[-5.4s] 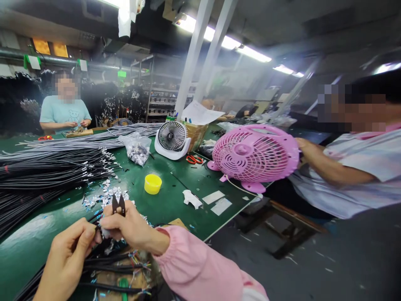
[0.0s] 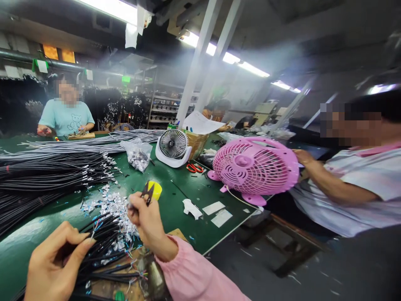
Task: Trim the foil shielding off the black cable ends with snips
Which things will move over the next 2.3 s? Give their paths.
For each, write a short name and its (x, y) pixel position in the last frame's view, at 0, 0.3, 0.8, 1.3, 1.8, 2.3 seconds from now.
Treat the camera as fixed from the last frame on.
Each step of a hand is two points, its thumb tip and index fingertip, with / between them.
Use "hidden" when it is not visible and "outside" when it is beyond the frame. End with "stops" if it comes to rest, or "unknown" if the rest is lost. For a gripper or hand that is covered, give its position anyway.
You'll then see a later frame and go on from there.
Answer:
small black snips: (147, 194) (123, 229) (115, 252) (118, 237) (146, 200) (119, 247)
black foil-shielded cable: (89, 237) (92, 236) (96, 237) (98, 233) (94, 237) (100, 234)
left hand: (98, 236)/(86, 255) (101, 236)/(90, 258) (99, 235)/(97, 250) (109, 232)/(98, 252) (103, 236)/(89, 256) (101, 237)/(99, 257)
right hand: (120, 198)/(127, 215) (100, 232)/(105, 238) (105, 237)/(113, 249) (100, 238)/(114, 249) (122, 203)/(123, 221) (105, 233)/(115, 245)

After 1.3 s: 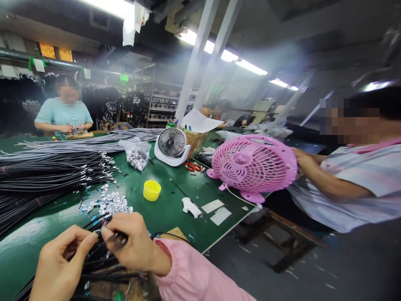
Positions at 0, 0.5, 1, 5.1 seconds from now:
small black snips: (117, 238) (145, 200) (117, 248) (124, 233)
left hand: (107, 234)/(96, 253) (101, 237)/(87, 258) (99, 238)/(97, 259) unknown
right hand: (98, 239)/(112, 250) (121, 203)/(122, 221) (103, 234)/(113, 246) (109, 233)/(108, 236)

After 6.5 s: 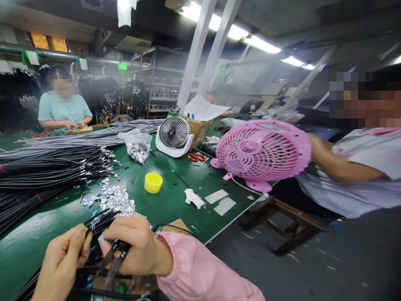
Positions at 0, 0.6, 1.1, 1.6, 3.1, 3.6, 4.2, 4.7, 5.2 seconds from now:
small black snips: (115, 259) (117, 232) (131, 190) (124, 195) (124, 211) (125, 219) (127, 213) (124, 222) (110, 199)
black foil-shielded cable: (88, 230) (95, 228) (85, 219) hidden hidden hidden hidden hidden hidden
black foil-shielded cable: hidden hidden hidden hidden (98, 216) (97, 217) (97, 224) (113, 219) (102, 221)
left hand: (92, 223)/(81, 258) (101, 227)/(92, 251) (86, 216)/(84, 221) (103, 211)/(102, 207) (98, 215)/(104, 222) (98, 217)/(101, 222) (94, 224)/(99, 231) (119, 223)/(116, 211) (105, 212)/(105, 202)
right hand: (101, 246)/(102, 249) (94, 242)/(98, 239) (117, 186)/(118, 201) (111, 187)/(110, 204) (109, 217)/(105, 205) (105, 219)/(102, 224) (108, 213)/(113, 225) (126, 215)/(111, 219) (90, 203)/(101, 209)

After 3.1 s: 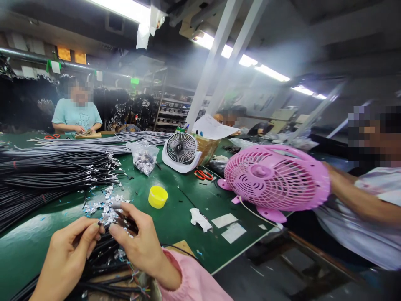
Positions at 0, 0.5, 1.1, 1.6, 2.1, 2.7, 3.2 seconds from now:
small black snips: (127, 222) (127, 231) (130, 225) (127, 234) (115, 207) (119, 220) (117, 222)
black foil-shielded cable: (100, 224) (99, 225) (100, 233) (114, 229) (103, 229) (94, 224) (95, 229)
left hand: (102, 222)/(105, 231) (102, 225)/(103, 231) (97, 232)/(101, 240) (120, 234)/(118, 221) (107, 220)/(107, 209) (105, 228)/(96, 230) (105, 232)/(93, 249)
right hand: (111, 226)/(109, 213) (108, 228)/(104, 232) (112, 222)/(114, 235) (129, 227)/(113, 229) (95, 209)/(105, 217) (103, 221)/(98, 224) (102, 228)/(104, 231)

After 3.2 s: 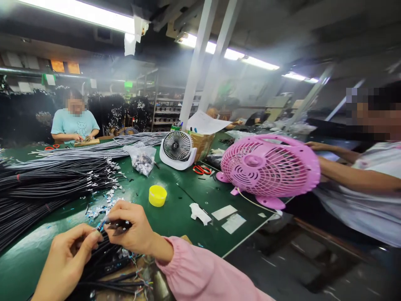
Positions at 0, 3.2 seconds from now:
small black snips: (118, 224) (129, 220)
right hand: (104, 230)/(107, 233) (103, 229)/(115, 241)

